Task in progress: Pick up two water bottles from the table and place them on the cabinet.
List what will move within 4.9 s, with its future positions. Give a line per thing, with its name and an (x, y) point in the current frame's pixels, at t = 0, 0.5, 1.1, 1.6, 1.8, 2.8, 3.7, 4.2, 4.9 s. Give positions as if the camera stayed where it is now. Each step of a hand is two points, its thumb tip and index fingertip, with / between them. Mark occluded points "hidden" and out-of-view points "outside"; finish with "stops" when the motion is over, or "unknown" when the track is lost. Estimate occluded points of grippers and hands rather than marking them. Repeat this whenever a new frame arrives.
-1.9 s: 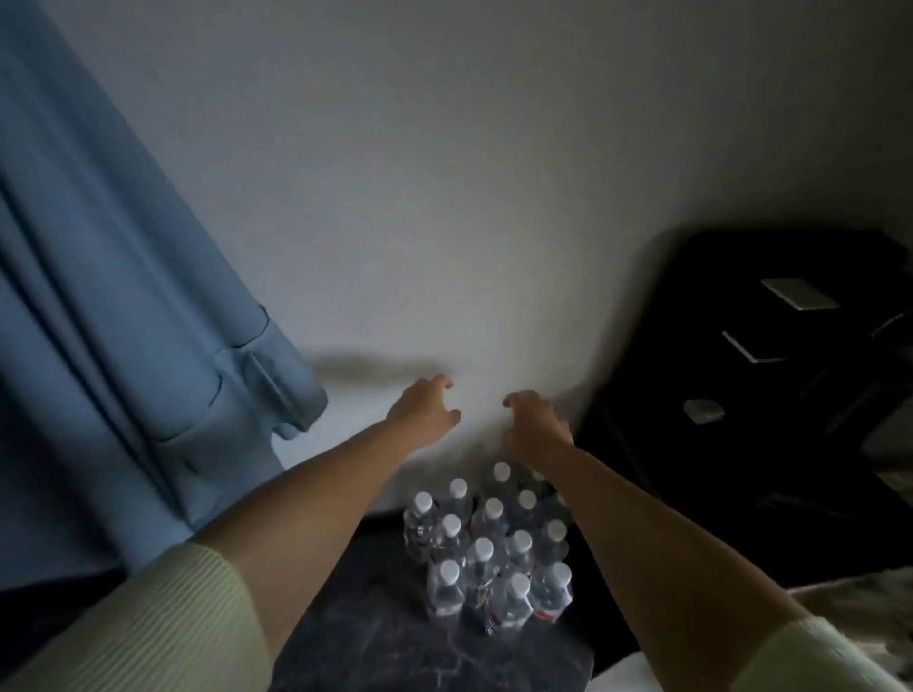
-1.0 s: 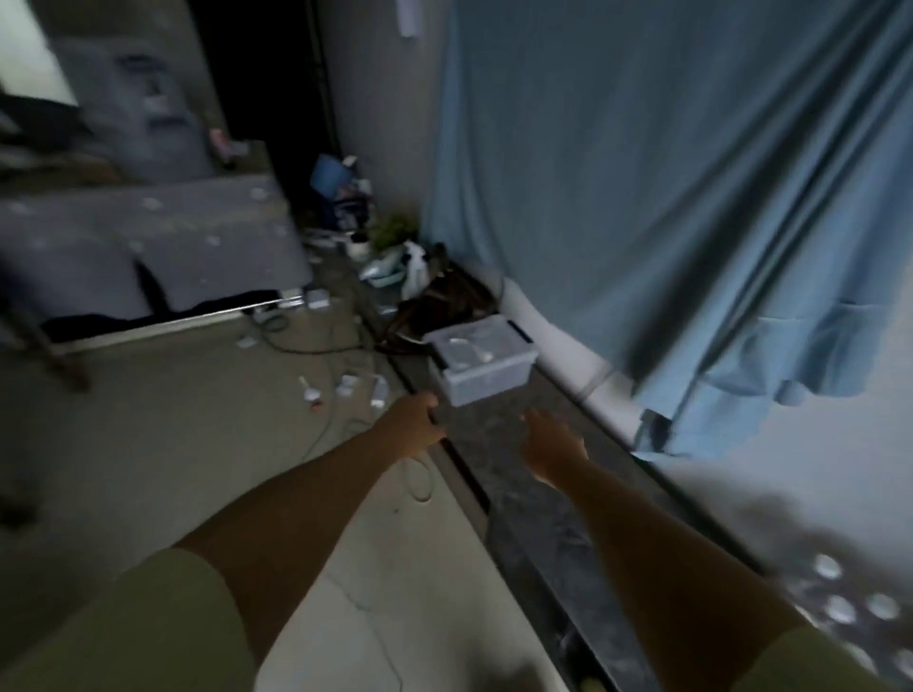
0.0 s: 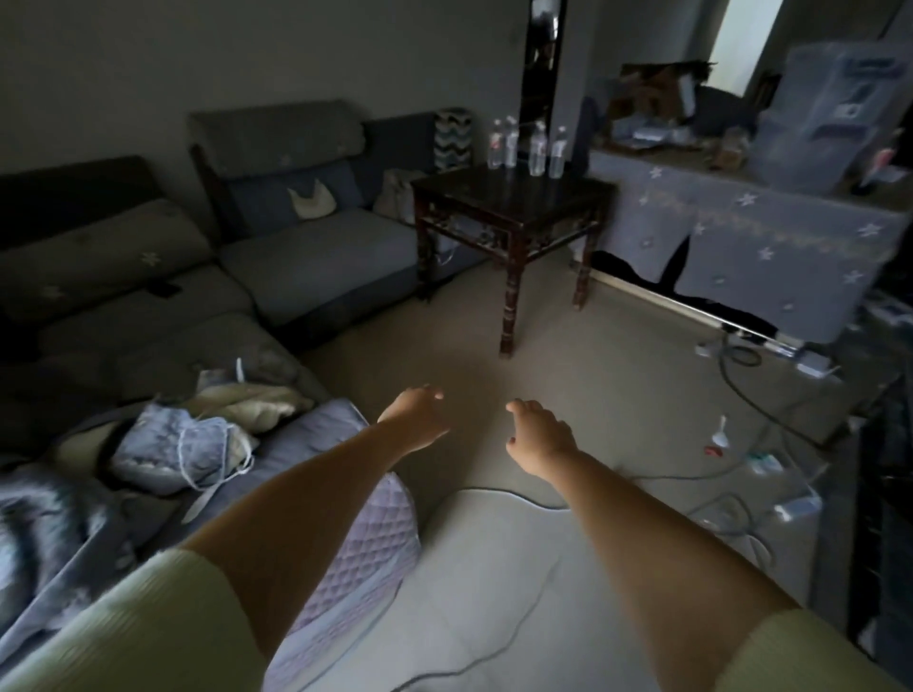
left hand: (448, 417)/(440, 395) (423, 332)/(426, 312) (445, 255)/(442, 245) (445, 233)/(442, 226) (434, 217)/(433, 210) (437, 165)/(436, 162) (490, 153)/(484, 148) (499, 156)/(491, 154) (496, 158)/(489, 160)
right hand: (510, 434)/(509, 401) (477, 347)/(480, 325) (482, 269)/(483, 252) (471, 243)/(472, 231) (465, 225)/(469, 215) (464, 172)/(468, 169) (501, 161)/(508, 158) (503, 153)/(519, 151) (501, 160)/(515, 159)

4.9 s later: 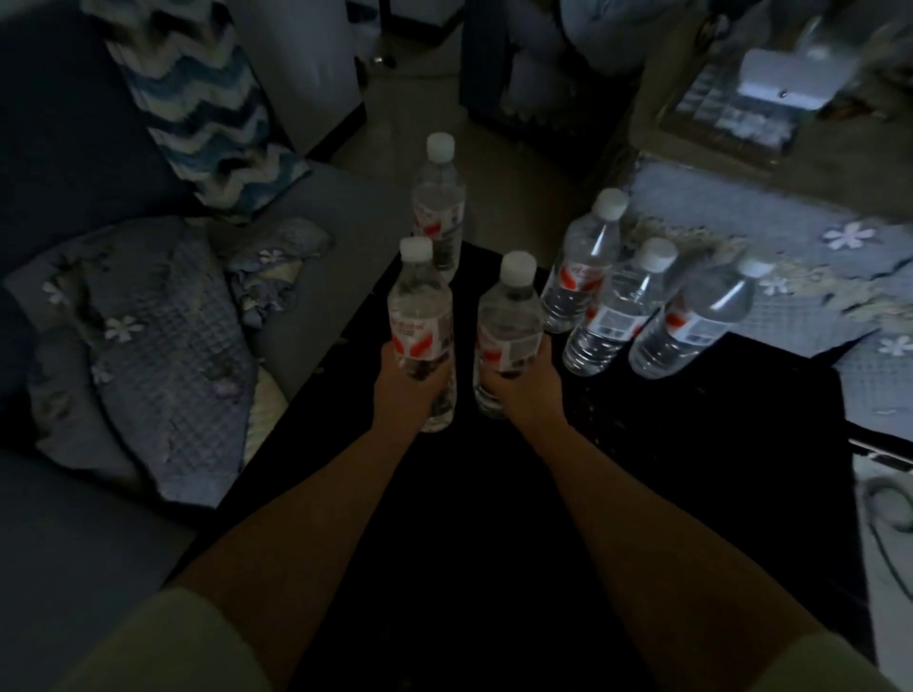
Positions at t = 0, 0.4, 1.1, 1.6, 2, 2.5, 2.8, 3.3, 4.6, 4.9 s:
clear water bottle with red label: (422, 335) (492, 502) outside outside hidden hidden hidden hidden hidden hidden
clear water bottle with red label: (508, 337) (613, 524) outside outside hidden hidden hidden hidden hidden hidden
left hand: (452, 364)/(413, 343) (510, 536)/(473, 484) outside outside unknown
right hand: (476, 364)/(518, 330) (573, 539)/(613, 492) outside outside unknown

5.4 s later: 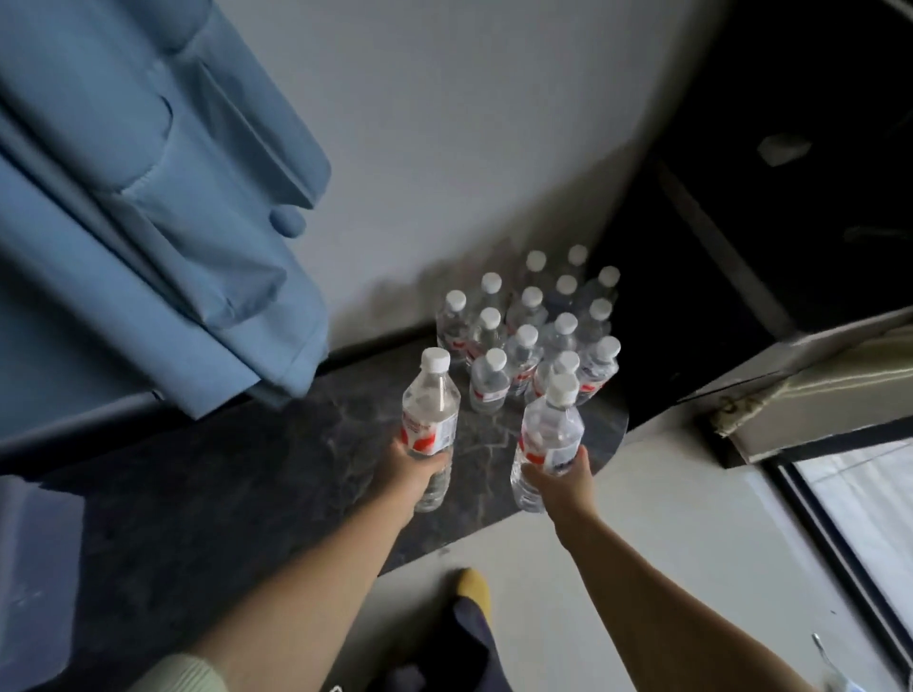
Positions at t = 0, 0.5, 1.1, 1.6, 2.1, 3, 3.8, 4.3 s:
clear water bottle with red label: (428, 428) (450, 361) (451, 367) (452, 363) (452, 363) hidden hidden hidden
clear water bottle with red label: (546, 442) (530, 401) (529, 403) (522, 406) (522, 406) hidden hidden hidden
left hand: (453, 453)/(416, 435) (467, 382)/(441, 364) (462, 393)/(440, 355) (474, 322)/(456, 271) (474, 245)/(471, 192) (258, 509)/(181, 480) unknown
right hand: (520, 466)/(549, 444) (509, 411)/(538, 409) (504, 414)/(539, 419) (539, 380)/(586, 370) (563, 282)/(590, 250) (338, 422)/(312, 396) unknown

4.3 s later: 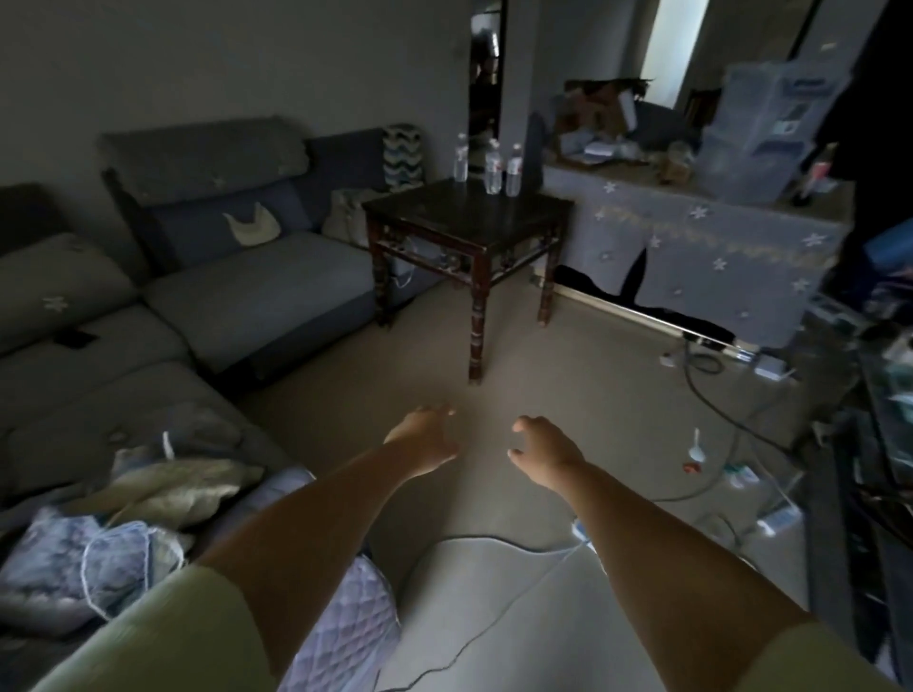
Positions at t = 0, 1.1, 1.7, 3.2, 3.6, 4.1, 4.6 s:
left hand: (455, 444)/(453, 404) (422, 299)/(419, 280) (435, 251)/(429, 238) (470, 187)/(469, 184) (489, 178)/(482, 174) (498, 182)/(490, 180) (496, 192)/(490, 190)
right hand: (508, 447)/(515, 425) (455, 305)/(460, 296) (457, 256)/(460, 252) (492, 195)/(499, 195) (505, 190)/(516, 191) (507, 177)/(523, 178) (503, 184)/(517, 185)

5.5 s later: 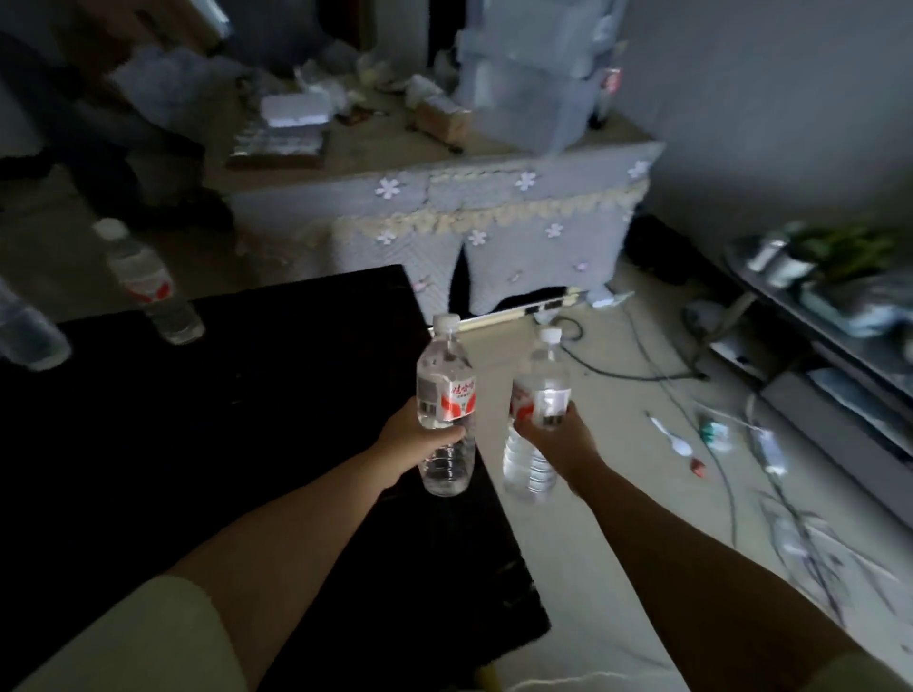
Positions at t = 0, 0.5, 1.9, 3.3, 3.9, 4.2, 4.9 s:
clear water bottle with red label: (447, 407) (664, 513) outside hidden outside outside outside
clear water bottle with red label: (538, 414) (784, 612) hidden hidden hidden outside outside
left hand: (465, 437)/(457, 408) (675, 557)/(660, 517) outside unknown
right hand: (514, 415)/(530, 413) (748, 584)/(763, 585) outside unknown

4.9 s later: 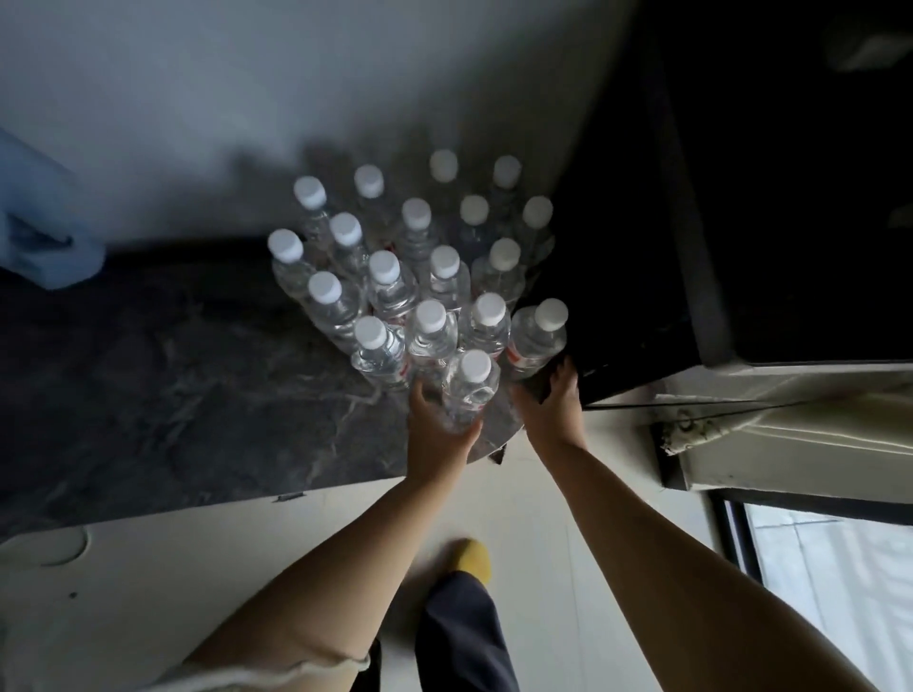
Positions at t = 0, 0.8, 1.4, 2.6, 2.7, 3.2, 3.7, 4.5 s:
clear water bottle with red label: (468, 390) (395, 488) (395, 488) hidden hidden hidden hidden hidden
left hand: (483, 419)/(428, 377) (306, 222)/(282, 109) outside unknown
right hand: (508, 377)/(559, 352) (481, 316)/(542, 236) (285, 140)/(322, 66) unknown

